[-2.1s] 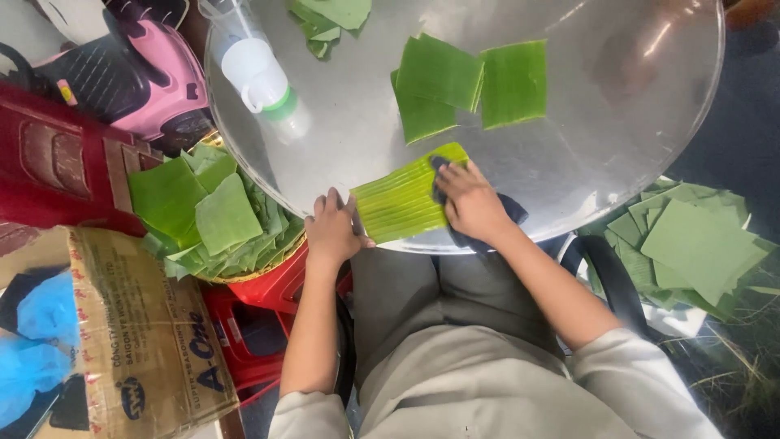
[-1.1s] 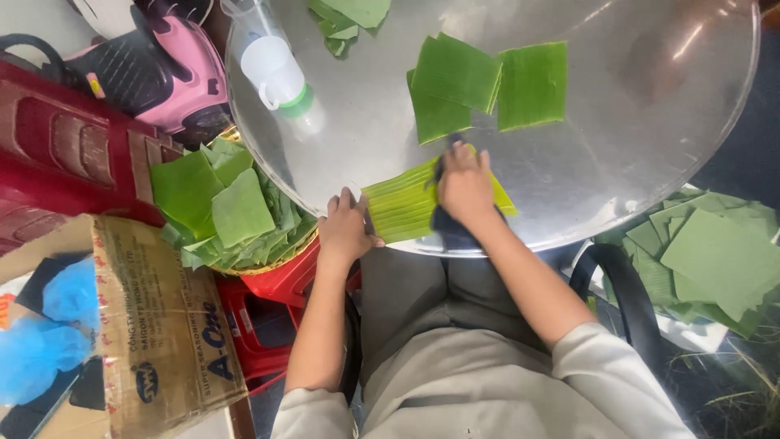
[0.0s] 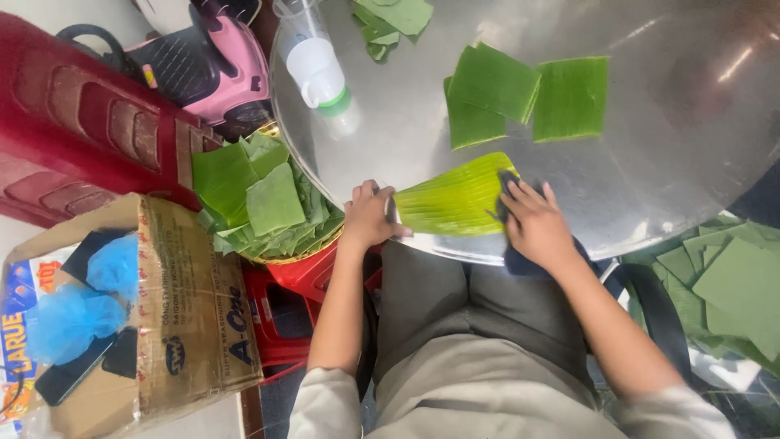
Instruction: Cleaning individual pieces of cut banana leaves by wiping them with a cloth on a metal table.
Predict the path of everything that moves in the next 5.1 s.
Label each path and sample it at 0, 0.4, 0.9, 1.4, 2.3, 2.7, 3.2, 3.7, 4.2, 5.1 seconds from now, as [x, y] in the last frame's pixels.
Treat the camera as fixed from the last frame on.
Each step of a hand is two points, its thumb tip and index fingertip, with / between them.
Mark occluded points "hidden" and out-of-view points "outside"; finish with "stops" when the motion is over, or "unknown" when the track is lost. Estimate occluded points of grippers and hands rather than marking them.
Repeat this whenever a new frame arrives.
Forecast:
dark wiping cloth: [517, 226] [536, 246] [534, 248] [535, 250] [441, 224] [436, 201] [432, 222] [446, 239] [451, 224] [478, 248]
yellow-green banana leaf piece: [457, 199] [475, 197] [272, 149] [272, 186] stops
narrow green banana leaf piece: [475, 121] [475, 121] [475, 121] [475, 121] [426, 187] [420, 190] [426, 186] [425, 186] [424, 186] [430, 193]
left hand: [407, 236]/[392, 192] [427, 223]/[423, 186] [236, 216]/[212, 213] [308, 193]/[308, 193] [403, 243]/[396, 236] [399, 247]/[395, 233] [396, 246]/[394, 232] [393, 246]/[394, 231] [391, 244]/[395, 232] [393, 223]/[384, 220]
right hand: [511, 217]/[501, 197] [544, 254]/[530, 244] [542, 252]/[533, 242] [541, 252]/[534, 242] [436, 205]/[425, 188] [415, 194]/[405, 180] [395, 212]/[384, 203] [410, 236]/[396, 225] [406, 221]/[396, 208] [444, 244]/[434, 236]

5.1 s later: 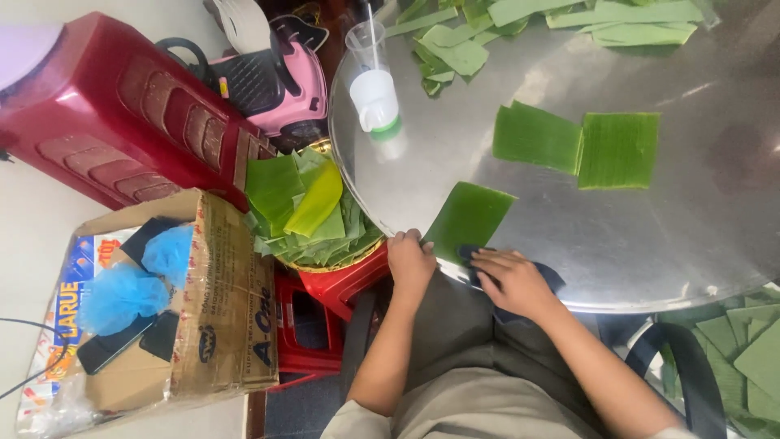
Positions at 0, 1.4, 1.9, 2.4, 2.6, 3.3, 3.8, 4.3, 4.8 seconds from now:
dark wiping cloth: [512, 280] [576, 291] [572, 288] [504, 276] [505, 271] [503, 271] [506, 266] [509, 278] [509, 277]
narrow green banana leaf piece: [468, 222] [512, 254] [513, 253] [527, 246] stops
left hand: [429, 246]/[420, 242] [470, 288]/[468, 284] [472, 283]/[467, 258] [481, 282]/[469, 239] [480, 284]/[468, 236] [481, 281]/[470, 232] [481, 286]/[469, 233] stops
right hand: [478, 272]/[469, 263] [562, 264]/[556, 258] [585, 266]/[576, 259] [492, 250]/[484, 237] [486, 257]/[479, 237] [483, 251]/[483, 235] [482, 237]/[485, 229] [475, 256]/[473, 248] [472, 260]/[468, 254]

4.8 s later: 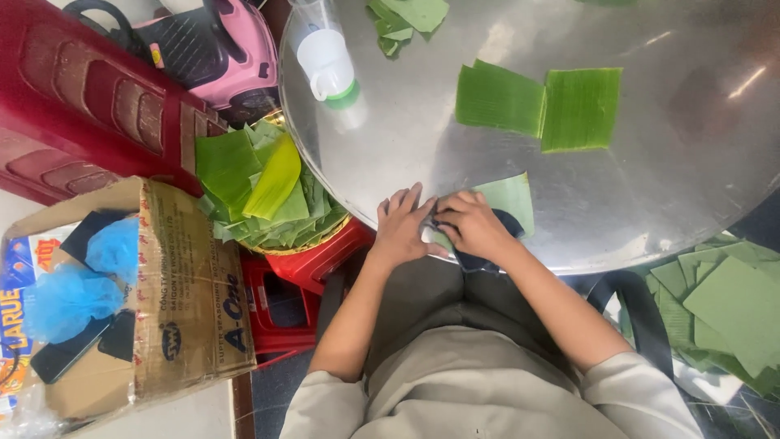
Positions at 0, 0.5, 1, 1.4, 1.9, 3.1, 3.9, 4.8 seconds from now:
dark wiping cloth: [478, 241] [472, 240] [468, 233] [481, 256] [478, 253] [441, 210] [445, 217] [461, 216]
right hand: [441, 227]/[436, 221] [441, 213]/[433, 208] [442, 208]/[441, 202] [442, 249]/[435, 246] [442, 229]/[443, 220] [445, 195]/[443, 187] [440, 221]/[437, 202] [458, 212]/[457, 196]

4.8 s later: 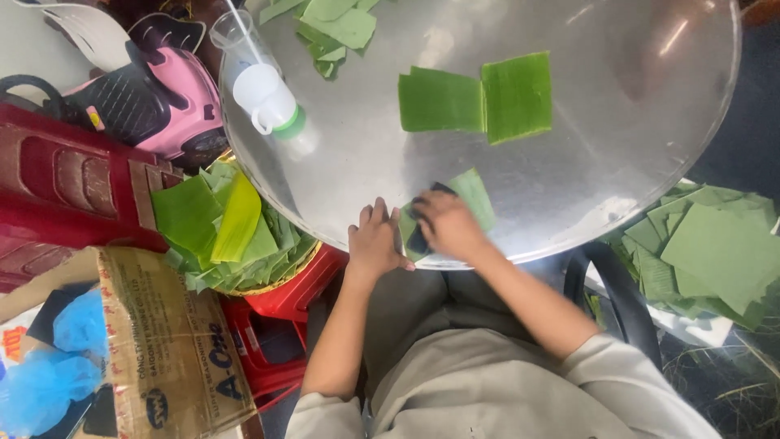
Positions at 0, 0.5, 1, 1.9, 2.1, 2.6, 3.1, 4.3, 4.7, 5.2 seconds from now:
dark wiping cloth: [427, 222] [417, 227] [415, 225] [467, 209] [468, 197] [494, 207] [523, 199] stops
narrow green banana leaf piece: [448, 213] [448, 210] [449, 210] [439, 215] [438, 219] [433, 216] [431, 215] [446, 209] [447, 210] [437, 194]
left hand: [413, 271]/[397, 213] [412, 270]/[394, 212] [410, 269]/[392, 211] [413, 272]/[394, 214] [411, 269]/[395, 213] [412, 267]/[393, 209] [408, 235]/[393, 208] [405, 215]/[399, 210] [401, 223]/[400, 213] [373, 227]/[381, 211]
right hand: [423, 219]/[420, 204] [415, 224]/[413, 206] [405, 241]/[401, 225] [457, 211]/[466, 190] [454, 204]/[458, 191] [481, 209]/[489, 187] [511, 196]/[516, 178] stops

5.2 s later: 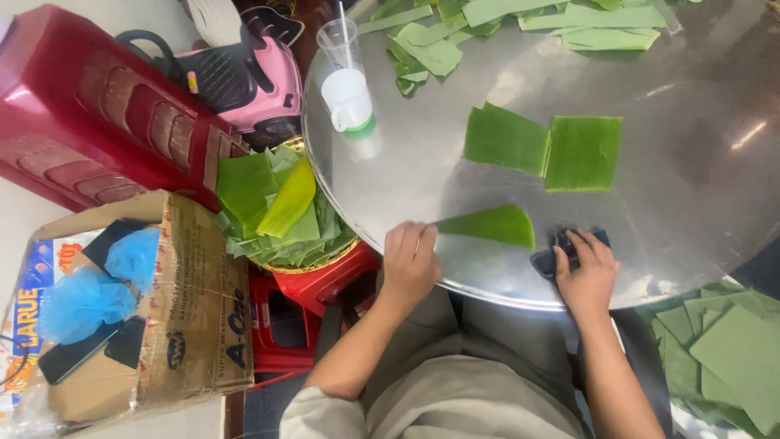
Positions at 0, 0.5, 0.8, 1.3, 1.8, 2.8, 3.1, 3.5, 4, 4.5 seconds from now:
dark wiping cloth: [563, 254] [514, 255] [471, 260] [465, 259] [561, 255] [575, 257] [571, 255] [574, 255] [570, 257] [456, 249]
narrow green banana leaf piece: [490, 226] [457, 259] [460, 250] [459, 252] [456, 256] [284, 214] stops
squarish green banana leaf piece: [506, 139] [506, 139] [506, 139] [506, 139] [506, 139] [506, 139] [506, 139] [506, 139] [448, 216] [428, 219]
left hand: [422, 240]/[434, 227] [433, 295]/[436, 286] [423, 293]/[433, 286] [421, 290]/[429, 287] [401, 263]/[409, 262] [477, 207]/[476, 193] [503, 200]/[493, 175] [505, 187]/[494, 162] [433, 234]/[423, 227] [410, 268]/[382, 232]
right hand: [557, 246]/[568, 234] [502, 249]/[507, 236] [418, 266]/[418, 257] [416, 275]/[412, 266] [537, 243]/[539, 234] [549, 241]/[552, 235] [547, 241]/[549, 235] [547, 242]/[550, 236] [547, 242]/[548, 235] [418, 233]/[411, 225]

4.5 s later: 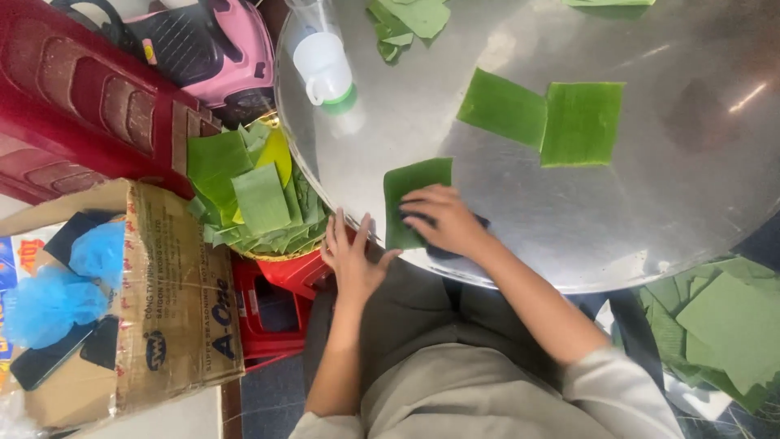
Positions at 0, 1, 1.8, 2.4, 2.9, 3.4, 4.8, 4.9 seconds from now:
dark wiping cloth: [448, 234] [459, 197] [429, 239] [517, 225] [544, 263] [499, 250] [475, 254] [475, 253]
squarish green banana leaf piece: [418, 201] [424, 204] [430, 198] [427, 202] [447, 186] [467, 221] stops
left hand: [401, 254]/[369, 217] [386, 235]/[344, 198] [382, 236]/[342, 199] [386, 235]/[376, 235] [405, 202]/[408, 202] [438, 272]/[434, 267] [433, 266]/[418, 193] [433, 266]/[420, 196]
right hand: [408, 219]/[400, 211] [411, 180]/[403, 171] [380, 226]/[375, 220] [480, 192]/[482, 179] [532, 220]/[532, 209] [489, 233]/[495, 213] [426, 227]/[415, 218] [425, 227]/[418, 219]

